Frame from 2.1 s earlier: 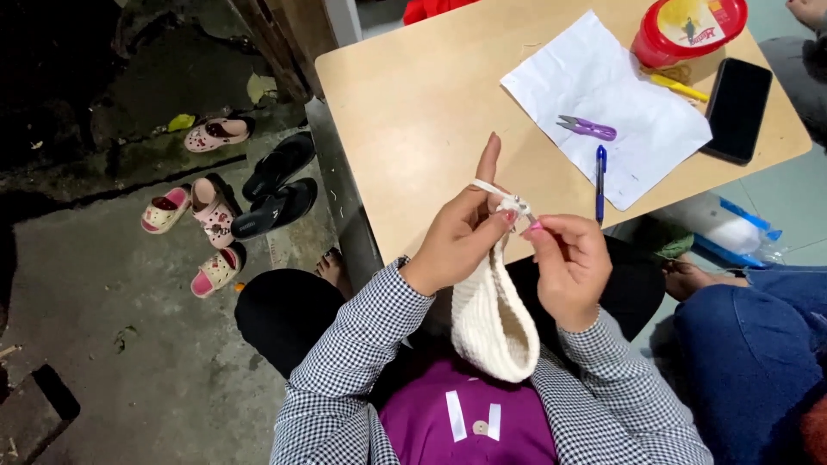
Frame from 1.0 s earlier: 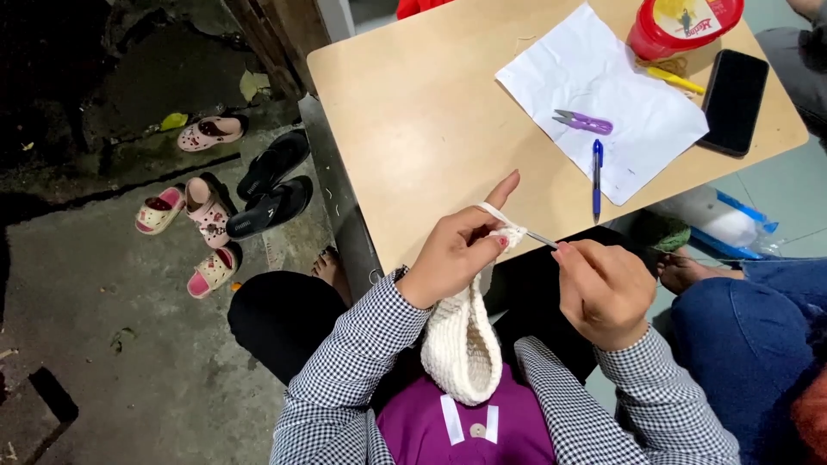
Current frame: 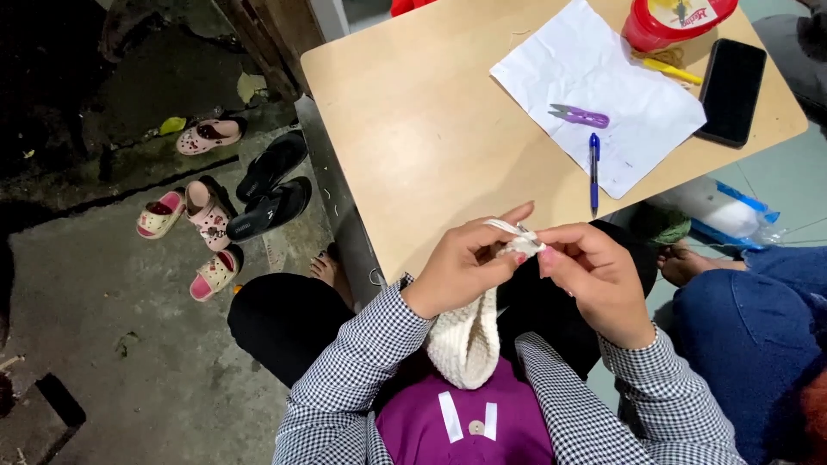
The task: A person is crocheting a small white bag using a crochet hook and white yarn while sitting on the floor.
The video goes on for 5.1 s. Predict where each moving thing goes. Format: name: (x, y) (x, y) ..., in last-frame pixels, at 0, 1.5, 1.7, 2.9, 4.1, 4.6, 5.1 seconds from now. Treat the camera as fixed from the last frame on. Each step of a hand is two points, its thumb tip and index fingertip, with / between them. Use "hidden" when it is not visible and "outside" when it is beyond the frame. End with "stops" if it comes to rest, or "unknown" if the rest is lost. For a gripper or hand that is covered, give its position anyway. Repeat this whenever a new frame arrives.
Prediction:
white crocheted bag: (465, 336) (491, 318) (493, 320) (510, 307) (481, 260) (490, 273) (493, 283)
pink-handled crochet hook: (544, 251) (537, 247) (546, 241) (538, 256) (525, 217) (507, 227) (511, 233)
left hand: (522, 262)/(523, 245) (506, 253)/(513, 201) (506, 258)/(514, 206) (495, 248)/(522, 226) (452, 265)/(417, 263) (480, 235)/(474, 235) (486, 237)/(479, 194)
right hand: (546, 257)/(539, 234) (537, 257)/(551, 231) (545, 251)/(564, 227) (542, 260)/(526, 228) (532, 228)/(515, 200) (513, 236)/(498, 211) (511, 242)/(504, 214)

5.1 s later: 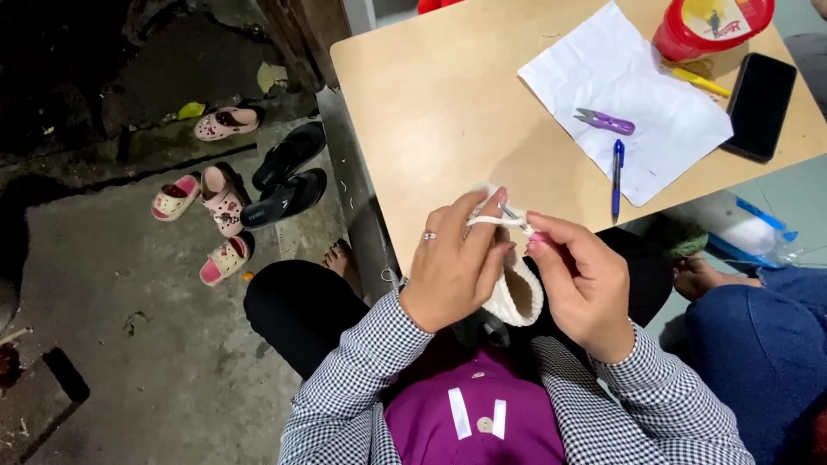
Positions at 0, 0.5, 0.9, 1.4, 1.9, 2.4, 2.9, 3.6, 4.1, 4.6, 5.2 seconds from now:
white crocheted bag: (513, 284) (503, 294) (482, 311) (511, 288) (506, 333) (500, 331) (498, 333) (497, 321) (518, 297) (503, 307) (508, 299)
pink-handled crochet hook: (534, 235) (534, 239) (542, 239) (537, 258) (543, 255) (553, 242) (565, 246) (575, 268) (546, 230) (561, 222) (509, 216)
left hand: (508, 237)/(504, 194) (509, 230)/(505, 179) (517, 238)/(528, 220) (515, 235)/(513, 190) (511, 243)/(518, 201) (525, 249)/(549, 230) (519, 255)/(544, 213) (522, 265)/(538, 254) (514, 241)/(511, 238) (508, 230)/(512, 223) (473, 162)/(462, 191)
right hand: (533, 244)/(528, 216) (543, 248)/(567, 201) (546, 247)/(569, 210) (545, 258)/(536, 239) (548, 258)/(560, 243) (559, 253)/(558, 243) (597, 255)/(573, 242) (583, 278)/(568, 252) (552, 231)/(545, 234) (528, 236)/(535, 203) (493, 230)/(494, 208)

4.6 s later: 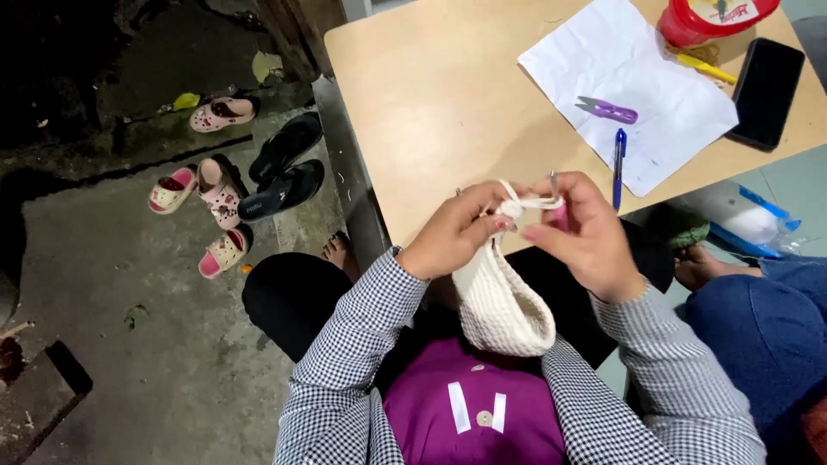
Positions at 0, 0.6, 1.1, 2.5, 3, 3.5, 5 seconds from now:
white crocheted bag: (501, 297) (506, 290) (504, 271) (505, 278) (503, 288) (515, 295) (511, 297)
pink-handled crochet hook: (560, 211) (508, 206) (501, 178) (515, 197) (506, 202) (561, 226) (540, 225)
left hand: (506, 219)/(511, 212) (470, 150)/(459, 180) (438, 175)/(422, 148) (497, 202)/(495, 154) (489, 216)/(491, 207) (507, 239)/(495, 231) (512, 235)/(518, 217)
right hand: (526, 226)/(533, 191) (491, 220)/(493, 198) (484, 193)/(495, 173) (522, 200)/(515, 168) (528, 211)/(505, 196) (562, 227)/(526, 201) (550, 235)/(533, 204)

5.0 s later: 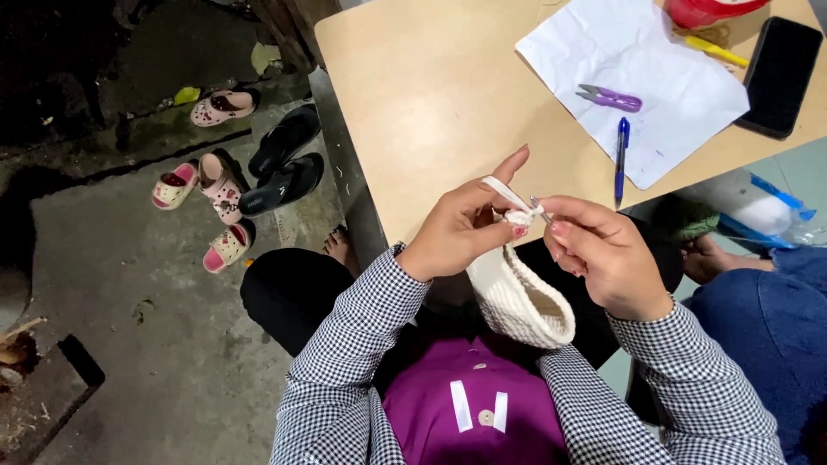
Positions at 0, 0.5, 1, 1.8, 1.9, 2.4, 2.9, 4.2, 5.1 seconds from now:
white crocheted bag: (518, 294) (505, 305) (528, 293) (534, 269) (530, 271) (521, 280) (539, 280) (535, 265) (539, 312)
pink-handled crochet hook: (548, 220) (550, 223) (587, 237) (548, 229) (544, 229) (542, 234) (559, 236) (586, 239) (575, 238)
left hand: (520, 230)/(525, 212) (523, 231)/(531, 215) (524, 243)/(523, 231) (530, 221)/(527, 189) (528, 222)/(522, 207) (522, 239)/(510, 224) (530, 239)/(519, 229) (521, 233)/(531, 222) (526, 248)/(519, 237)
right hand: (558, 230)/(540, 198) (570, 235)/(553, 216) (593, 238)/(557, 209) (554, 234)/(545, 213) (550, 233)/(544, 216) (538, 237)/(539, 223) (549, 242)/(545, 223) (588, 246)/(556, 208) (589, 256)/(561, 217)

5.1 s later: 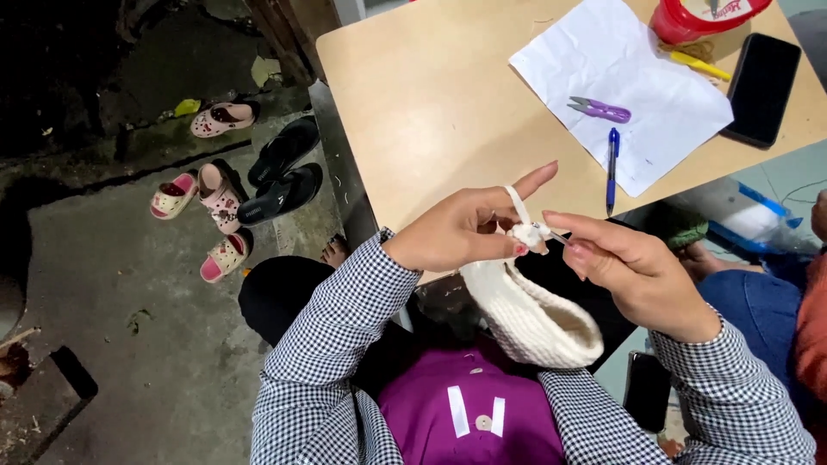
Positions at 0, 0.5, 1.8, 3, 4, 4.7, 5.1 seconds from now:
white crocheted bag: (530, 314) (505, 298) (506, 325) (532, 276) (508, 291) (532, 255) (533, 250)
pink-handled crochet hook: (565, 242) (572, 249) (578, 247) (541, 226) (517, 249) (562, 255) (547, 259)
left hand: (517, 251)/(510, 241) (527, 260)/(544, 251) (531, 258)/(524, 256) (533, 250)/(521, 236) (490, 262)/(497, 249) (515, 255)/(528, 205) (519, 252)/(501, 190)
right hand: (578, 259)/(551, 221) (586, 267)/(558, 238) (599, 264)/(591, 244) (559, 236)/(538, 220) (559, 257)/(519, 245) (560, 257)/(534, 230) (542, 257)/(517, 239)

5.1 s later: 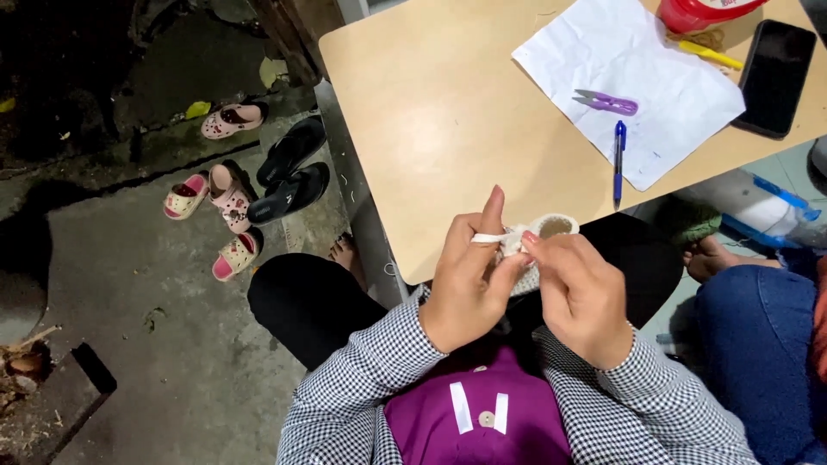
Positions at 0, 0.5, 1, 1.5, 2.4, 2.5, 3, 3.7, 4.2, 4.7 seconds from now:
white crocheted bag: (536, 251) (528, 266) (529, 270) (528, 259) (534, 266) (536, 267) (525, 298) (526, 308) (531, 270) (508, 317)
left hand: (522, 252)/(501, 191) (515, 271)/(515, 248) (513, 272)/(518, 247) (519, 275)/(521, 205) (512, 261)/(538, 197) (512, 260)/(540, 195) (511, 273)/(558, 230) (511, 277)/(550, 227) (522, 250)/(518, 237) (519, 267)/(523, 262)
right hand: (546, 257)/(520, 239) (540, 264)/(533, 247) (548, 266)/(526, 245) (541, 273)/(524, 247) (566, 265)/(534, 244) (576, 271)/(542, 239) (590, 283)/(547, 249) (567, 272)/(542, 242) (541, 251)/(529, 228) (570, 263)/(561, 252)

